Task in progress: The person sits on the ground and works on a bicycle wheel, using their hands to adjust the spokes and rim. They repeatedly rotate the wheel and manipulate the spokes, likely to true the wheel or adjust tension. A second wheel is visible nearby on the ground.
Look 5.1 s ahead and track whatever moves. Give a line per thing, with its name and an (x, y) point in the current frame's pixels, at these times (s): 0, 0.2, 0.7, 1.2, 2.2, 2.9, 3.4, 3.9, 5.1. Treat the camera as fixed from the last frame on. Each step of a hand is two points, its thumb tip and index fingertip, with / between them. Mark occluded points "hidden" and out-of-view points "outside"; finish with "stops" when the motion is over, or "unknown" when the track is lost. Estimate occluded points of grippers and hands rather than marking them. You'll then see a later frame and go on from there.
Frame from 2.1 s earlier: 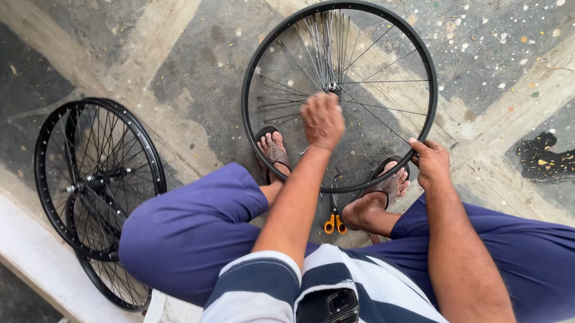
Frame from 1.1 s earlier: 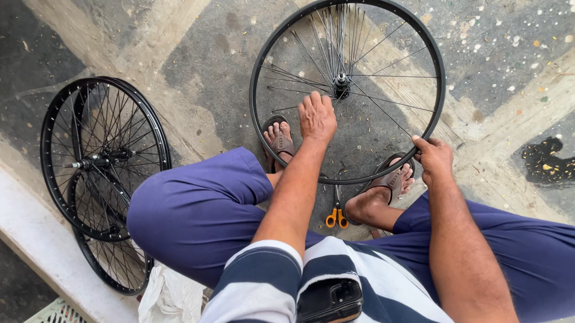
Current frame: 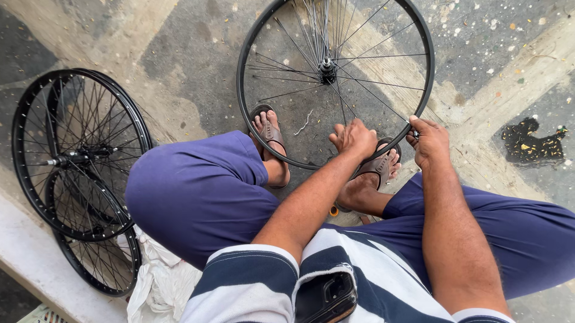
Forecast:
left hand: (370, 135)/(358, 129) (381, 141)/(377, 141) (381, 134)/(383, 135) (396, 131)/(396, 132) (408, 121)/(407, 118) (408, 124)/(408, 123) stops
right hand: (412, 118)/(415, 120) (415, 117)/(416, 121) (414, 127)/(415, 116) (431, 119)/(433, 109) (421, 133)/(422, 128) (412, 132)/(421, 127) (411, 133)/(419, 128) (411, 132)/(419, 128) (405, 132)/(409, 123)

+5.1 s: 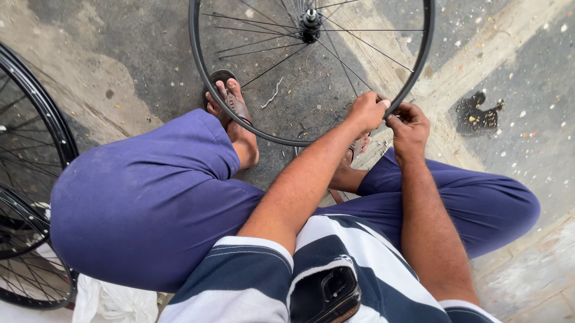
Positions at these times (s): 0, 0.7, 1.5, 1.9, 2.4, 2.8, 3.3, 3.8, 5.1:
partly laced black bicycle wheel: (311, 29) (308, 31) (311, 30) (313, 27) (313, 27) (317, 27) (312, 22) (317, 18) (319, 20)
left hand: (388, 103)/(384, 103) (379, 100)/(366, 101) (381, 100)/(367, 104) (382, 102)/(379, 104) (383, 100)/(369, 105) (347, 102)/(329, 82) (372, 99)/(368, 104) (381, 98)/(376, 102) (385, 97)/(380, 99)
right hand: (388, 116)/(393, 106) (393, 113)/(396, 110) (383, 114)/(381, 110) (384, 115)/(383, 110) (381, 116)/(380, 110) (392, 108)/(393, 102) (393, 110)/(394, 107) (388, 115)/(391, 109) (386, 113)/(387, 111)

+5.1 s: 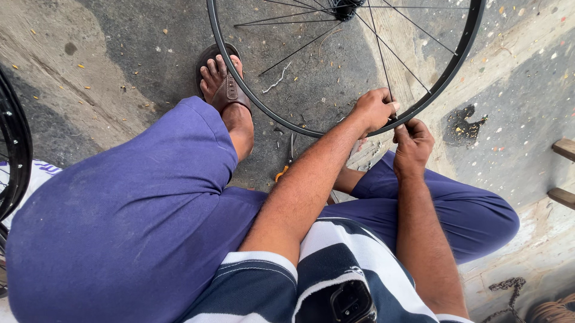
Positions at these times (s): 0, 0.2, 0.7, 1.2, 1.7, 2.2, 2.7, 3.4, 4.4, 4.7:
partly laced black bicycle wheel: (345, 7) (345, 7) (347, 2) (354, 11) (350, 11) (364, 19) (322, 1) (333, 5) stops
left hand: (397, 106)/(392, 107) (399, 106)/(394, 108) (385, 93)/(382, 89) (381, 91)/(378, 86) outside outside (393, 61)/(396, 61) (376, 103)/(377, 107) (370, 109)/(374, 110) (372, 108)/(375, 111)
right hand: (398, 123)/(398, 121) (399, 122)/(406, 119) (396, 121)/(396, 116) (411, 118)/(390, 108) (397, 120)/(381, 110) (402, 130)/(386, 123) (377, 114)/(368, 105) (370, 116)/(376, 111) (363, 116)/(369, 112) (366, 116)/(371, 112)

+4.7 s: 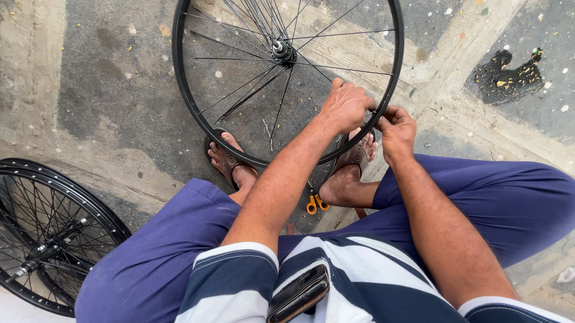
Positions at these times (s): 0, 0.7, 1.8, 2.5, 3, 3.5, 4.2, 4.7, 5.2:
partly laced black bicycle wheel: (287, 54) (286, 54) (289, 50) (289, 50) (287, 48) (298, 42) (289, 43) stops
left hand: (366, 112)/(374, 112) (374, 111)/(376, 103) (369, 110)/(377, 93) (370, 107)/(376, 94) (379, 111)/(374, 96) (349, 63)/(352, 56) (311, 80)/(302, 79) (262, 49)/(259, 46) (260, 54)/(257, 51)
right hand: (376, 116)/(381, 109) (377, 115)/(381, 109) (378, 117)/(386, 106) (383, 119)/(383, 109) (383, 113)/(383, 107) (364, 121)/(366, 122) (357, 116)/(361, 121) (365, 106)/(367, 119) (364, 103)/(365, 118)

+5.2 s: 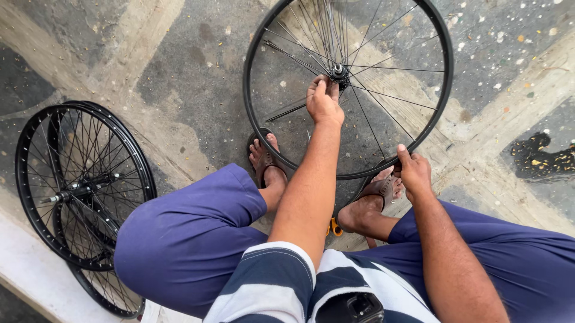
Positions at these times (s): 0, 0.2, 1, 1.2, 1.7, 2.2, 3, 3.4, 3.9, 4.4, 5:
partly laced black bicycle wheel: (347, 78) (347, 78) (349, 76) (353, 75) (361, 83) (364, 86) (346, 77) (345, 73) (352, 71) stops
left hand: (321, 81)/(320, 77) (316, 75)/(316, 71) (301, 87)/(285, 93) (302, 101)/(282, 108) (294, 112)/(274, 116) (350, 154)/(357, 156) (386, 146)/(386, 152) (407, 140)/(407, 147) (421, 138)/(416, 142) stops
right hand: (400, 146)/(397, 160) (401, 147)/(397, 161) (404, 146)/(401, 159) (402, 146)/(401, 159) (404, 154)/(405, 167) (396, 164)/(408, 166) (409, 155)/(408, 152) (432, 157)/(436, 153) (432, 158)/(436, 157) (426, 159)/(433, 154) (426, 157)/(435, 153)

